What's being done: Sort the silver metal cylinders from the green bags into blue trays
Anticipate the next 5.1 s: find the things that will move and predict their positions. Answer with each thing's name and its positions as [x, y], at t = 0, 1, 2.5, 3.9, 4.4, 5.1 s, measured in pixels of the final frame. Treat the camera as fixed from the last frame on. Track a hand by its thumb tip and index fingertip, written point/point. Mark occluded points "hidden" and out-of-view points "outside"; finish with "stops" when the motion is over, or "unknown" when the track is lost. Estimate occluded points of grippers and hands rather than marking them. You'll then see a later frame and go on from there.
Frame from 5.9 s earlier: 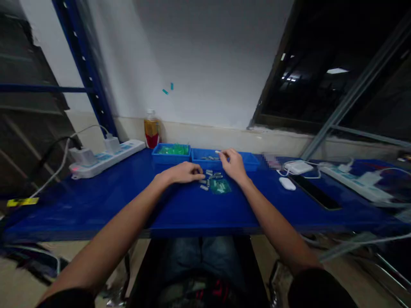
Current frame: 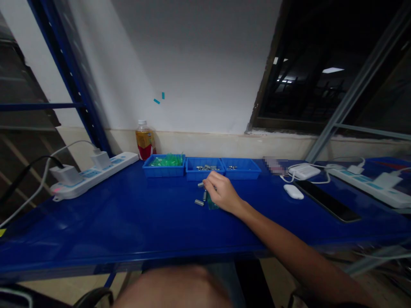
silver metal cylinder: [201, 184] [207, 170] hidden hidden hidden hidden
silver metal cylinder: hidden hidden [205, 186] [204, 184] [207, 175] [208, 172]
left hand: [221, 299]/[226, 288] [205, 168]/[200, 179] [202, 188]/[204, 186] [204, 184]/[207, 182] [205, 174]/[204, 181] [205, 171]/[203, 177]
right hand: [204, 182]/[206, 192] [207, 174]/[205, 171] [221, 164]/[220, 165] [216, 167]/[217, 170] [209, 178]/[208, 174] [207, 175]/[207, 173]

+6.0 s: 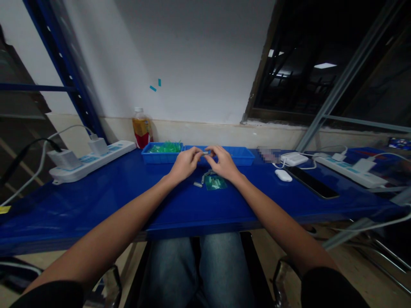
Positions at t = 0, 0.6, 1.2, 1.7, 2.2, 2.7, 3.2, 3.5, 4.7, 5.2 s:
silver metal cylinder: hidden hidden hidden [201, 161] [200, 171] [203, 170] [205, 159] [207, 154] hidden hidden
silver metal cylinder: hidden hidden hidden hidden hidden hidden hidden [211, 174] [211, 173] [204, 158]
left hand: [202, 153]/[203, 156] [214, 173]/[213, 171] [205, 171]/[200, 166] [199, 166]/[199, 167] [196, 171]/[198, 174] [193, 171]/[202, 172] [202, 160]/[203, 162] [203, 156]/[205, 155] [204, 172]/[215, 173] [202, 160]/[204, 158]
right hand: [206, 156]/[204, 153] [214, 153]/[214, 155] [211, 153]/[211, 154] [204, 163]/[202, 165] [202, 177]/[201, 176] [206, 169]/[205, 172] [205, 162]/[203, 161] [207, 154]/[207, 160] [215, 153]/[215, 155] [208, 159]/[207, 156]

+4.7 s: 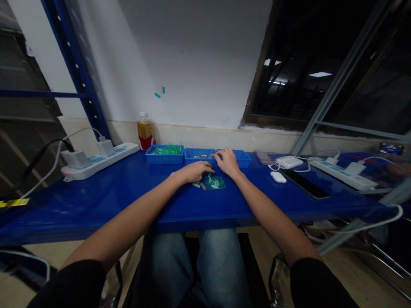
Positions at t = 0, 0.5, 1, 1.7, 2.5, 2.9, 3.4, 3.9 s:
silver metal cylinder: [210, 174] [203, 159] [202, 154] [204, 152] [203, 154] hidden hidden hidden
silver metal cylinder: [196, 181] [196, 181] [196, 181] [196, 181] [196, 181] [196, 180] [197, 174] [200, 162]
left hand: [203, 172]/[214, 174] [201, 161]/[204, 160] [203, 156]/[204, 155] [202, 153]/[203, 156] [202, 154]/[200, 159] [196, 180]/[196, 178] [195, 174]/[196, 176] [198, 159]/[195, 166]
right hand: [214, 155]/[214, 157] [207, 161]/[206, 158] [205, 157]/[205, 160] [206, 155]/[205, 156] [204, 157]/[203, 156] [212, 157]/[213, 158] [212, 156]/[213, 160] [202, 164]/[201, 161]

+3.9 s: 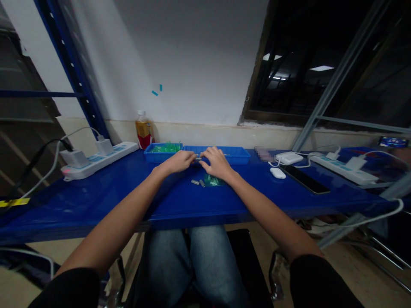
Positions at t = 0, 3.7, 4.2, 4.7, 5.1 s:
silver metal cylinder: [195, 182] [194, 182] [180, 166] [201, 150] [200, 151]
right hand: [200, 162]/[200, 159] [193, 187]/[195, 182] [179, 168]/[179, 168] [202, 144]/[202, 147] [201, 145]/[201, 149]

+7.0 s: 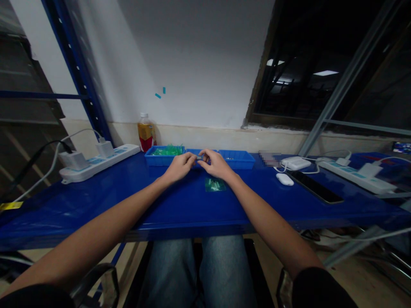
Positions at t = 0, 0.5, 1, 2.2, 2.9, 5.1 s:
small green plastic bag: [215, 185] [215, 185] [215, 185] [204, 154] hidden hidden
left hand: [197, 157]/[196, 164] [206, 165]/[204, 157] [195, 153]/[196, 163] [200, 161]/[204, 153] unknown
right hand: [199, 162]/[198, 157] [208, 150]/[209, 161] [199, 159]/[199, 156] [206, 152]/[209, 146] [203, 153]/[202, 153] [217, 155]/[217, 156]

